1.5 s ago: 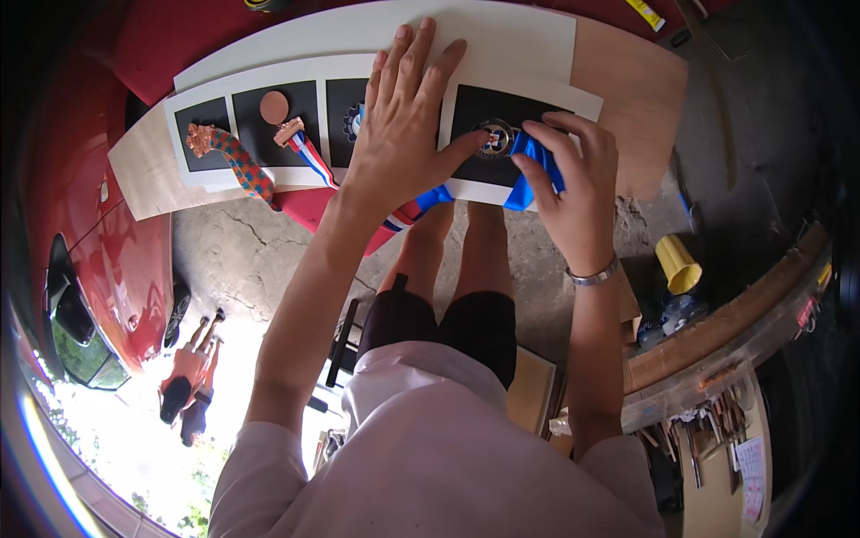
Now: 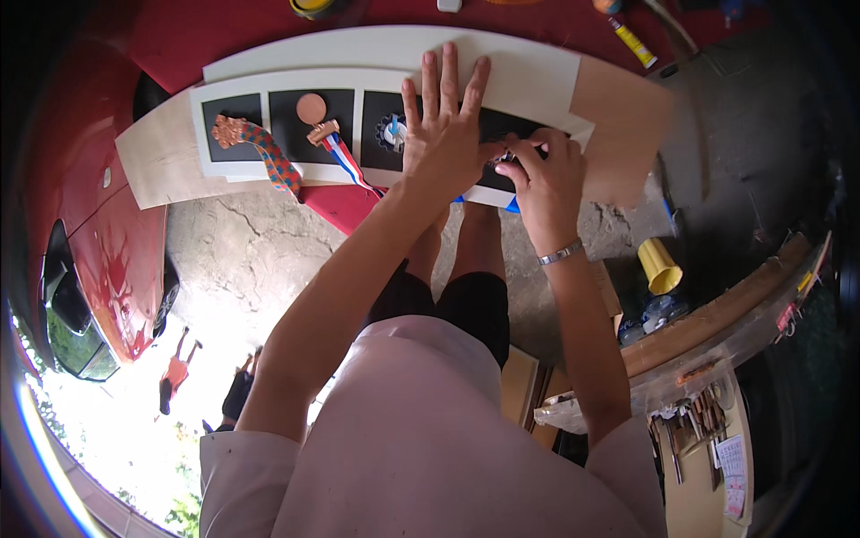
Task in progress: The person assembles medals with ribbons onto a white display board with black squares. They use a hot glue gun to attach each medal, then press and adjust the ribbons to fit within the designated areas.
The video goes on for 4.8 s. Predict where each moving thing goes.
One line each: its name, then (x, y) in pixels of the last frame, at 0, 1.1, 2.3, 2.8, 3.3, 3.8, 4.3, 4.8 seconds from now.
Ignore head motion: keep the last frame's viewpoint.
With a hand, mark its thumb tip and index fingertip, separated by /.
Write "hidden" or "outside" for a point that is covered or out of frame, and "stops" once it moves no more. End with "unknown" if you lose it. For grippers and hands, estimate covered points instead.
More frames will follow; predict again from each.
right hand: (500, 167)/(507, 141) (447, 94)/(484, 45) (438, 104)/(478, 52) (437, 105)/(478, 55) (433, 96)/(476, 46) (545, 174)/(565, 149) (522, 169)/(530, 144) (522, 165)/(529, 143)

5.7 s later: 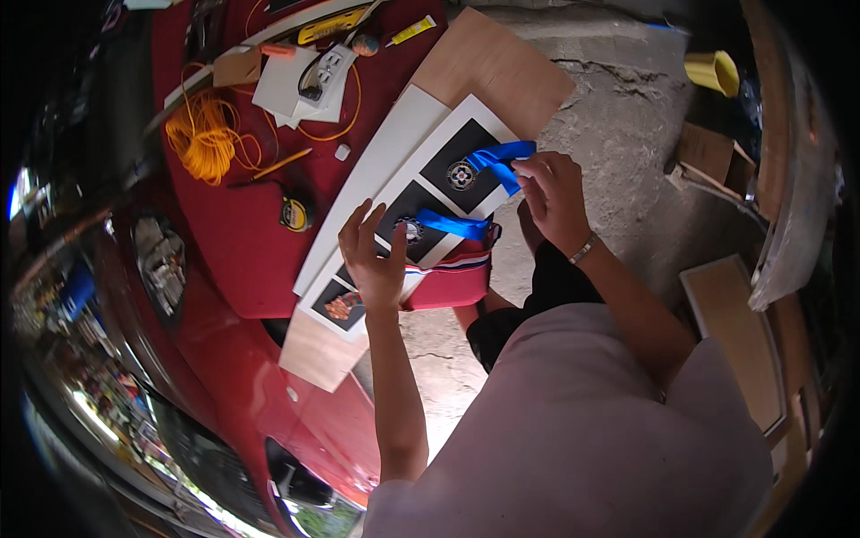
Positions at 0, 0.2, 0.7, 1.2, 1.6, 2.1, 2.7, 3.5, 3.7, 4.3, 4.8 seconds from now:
left hand: (404, 227)/(383, 206) (382, 217)/(371, 199) (426, 176)/(433, 157) (448, 179)/(467, 151) (446, 181)/(472, 155) (447, 179)/(471, 154) (450, 179)/(472, 153) (384, 279)/(375, 268) (411, 268)/(396, 255) (432, 229)/(400, 219) (435, 222)/(400, 212)
right hand: (521, 179)/(517, 162) (512, 201)/(512, 188) (471, 224)/(485, 208) (466, 201)/(487, 183) (462, 192)/(487, 172) (462, 191)/(486, 171) (464, 190)/(486, 169) (561, 316)/(556, 312) (566, 257)/(568, 251) (505, 192)/(499, 179) (438, 204)/(426, 195)

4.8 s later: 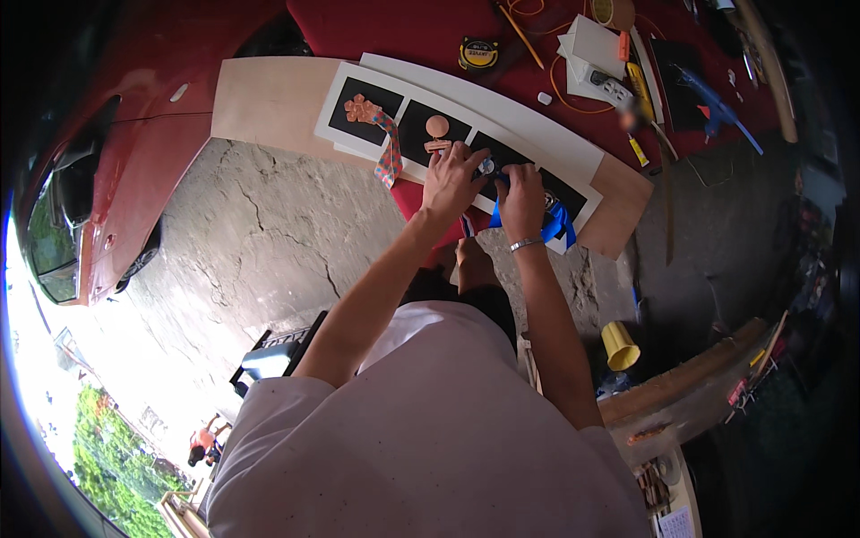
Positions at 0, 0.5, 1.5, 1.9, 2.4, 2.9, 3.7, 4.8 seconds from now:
gear-shaped medal with blue ribbon: (486, 165) (486, 166) (487, 175) (491, 195) (535, 238) (309, 419) (385, 537) (783, 310)
blue hot glue gun: (709, 102) (709, 102) (709, 102) (709, 102) (709, 102) (709, 102) (712, 97) (823, 278)
left hand: (482, 181)/(486, 149) (483, 181)/(488, 156) (462, 194)/(450, 176) (478, 216)/(483, 200) (493, 256)/(524, 214) (319, 452)/(280, 396) outside/(365, 534) (754, 305)/(759, 270)
right hand: (499, 180)/(507, 169) (502, 179)/(508, 174) (495, 196)/(499, 191) (505, 225)/(504, 217) (537, 274)/(546, 274) (699, 193)/(700, 191) (704, 108)/(711, 112) (807, 279)/(808, 260)

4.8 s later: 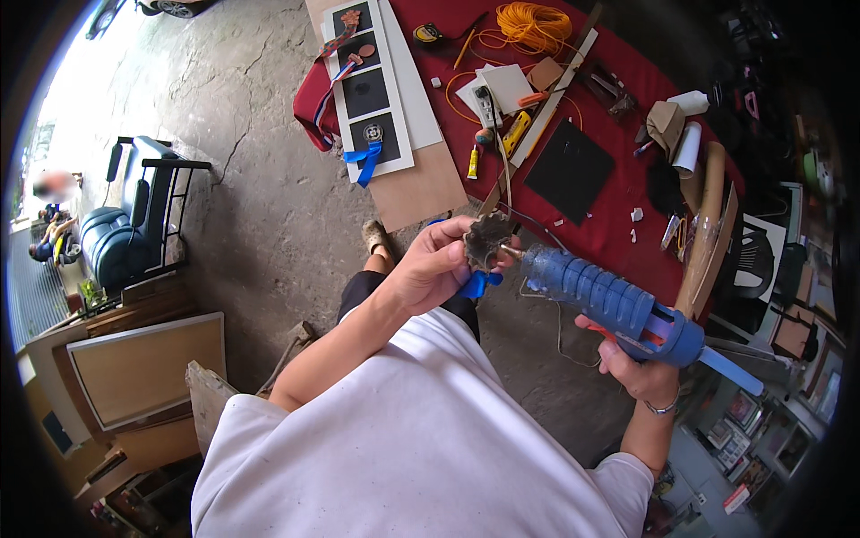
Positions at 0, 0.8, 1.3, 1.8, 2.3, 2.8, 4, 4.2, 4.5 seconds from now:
gear-shaped medal with blue ribbon: (488, 241) (519, 234) (509, 241) (504, 246) (501, 247) (498, 251) (377, 240) (184, 289) (138, 306)
blue hot glue gun: (615, 304) (641, 297) (642, 301) (645, 308) (641, 313) (645, 313) (619, 192) (588, 180) (592, 186)
left hand: (454, 242)/(490, 227) (480, 243)/(520, 216) (471, 249)/(508, 220) (461, 254)/(510, 222) (457, 255)/(506, 223) (457, 257)/(499, 233) (358, 269)/(361, 210) (175, 333)/(166, 257) (136, 335)/(124, 285)
right hand: (596, 351)/(606, 327) (630, 346)/(634, 323) (633, 349)/(636, 337) (631, 357)/(638, 340) (628, 365)/(638, 350) (630, 362)/(641, 348) (601, 203)/(604, 196) (574, 193)/(578, 194) (573, 194)/(582, 205)

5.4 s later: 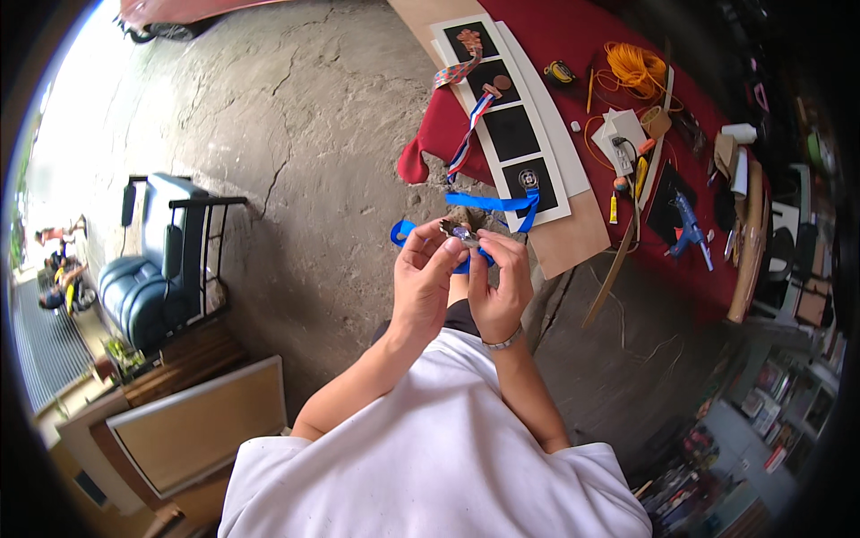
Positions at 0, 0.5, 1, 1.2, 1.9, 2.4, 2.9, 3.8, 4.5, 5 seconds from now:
gear-shaped medal with blue ribbon: (461, 234) (471, 165) (480, 153) (480, 148) (504, 144) (502, 140) (503, 136) stops
left hand: (451, 240)/(444, 220) (470, 164)/(462, 164) (477, 141)/(473, 145) (485, 133)/(473, 145) (485, 120)/(514, 114) (484, 130)/(514, 128) (485, 128)/(513, 124) (488, 128)/(515, 125) (500, 118)/(520, 125) (495, 108)/(509, 128)
right hand: (472, 249)/(483, 236) (482, 179)/(492, 172) (489, 157)/(494, 157) (487, 154)/(494, 151) (515, 149)/(510, 155) (511, 145)/(506, 153) (513, 144)/(517, 151) (510, 145)/(516, 153) (483, 124)/(500, 133) (482, 116)/(499, 131)

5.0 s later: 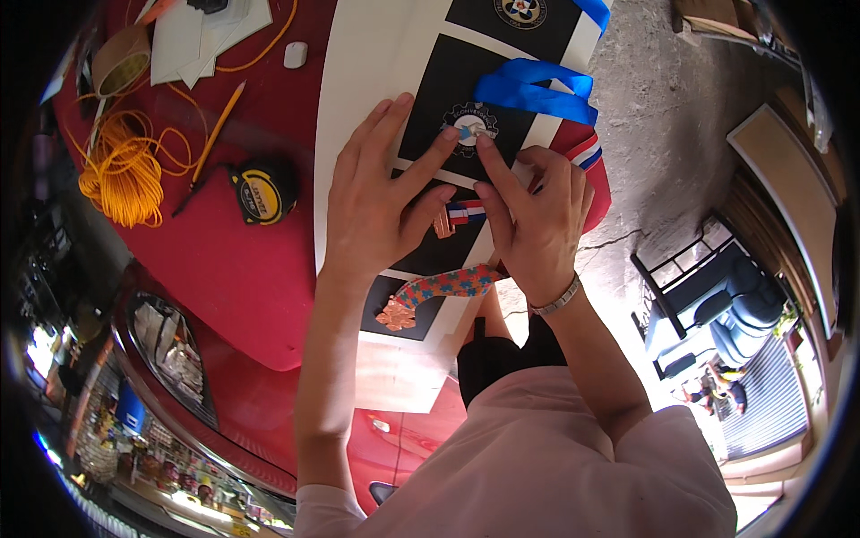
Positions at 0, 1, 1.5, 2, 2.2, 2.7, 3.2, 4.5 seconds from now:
left hand: (452, 187)/(461, 135) (458, 181)/(460, 130) (455, 176)/(465, 128) (452, 174)/(463, 129) (451, 175)/(464, 129) (450, 173)/(465, 129) (452, 174)/(464, 130) (469, 127)/(386, 22)
right hand: (483, 185)/(480, 141) (482, 177)/(475, 134) (483, 176)/(474, 134) (484, 177)/(472, 135) (483, 176)/(471, 135) (486, 174)/(475, 134) (486, 175)/(475, 134) (469, 132)/(548, 116)

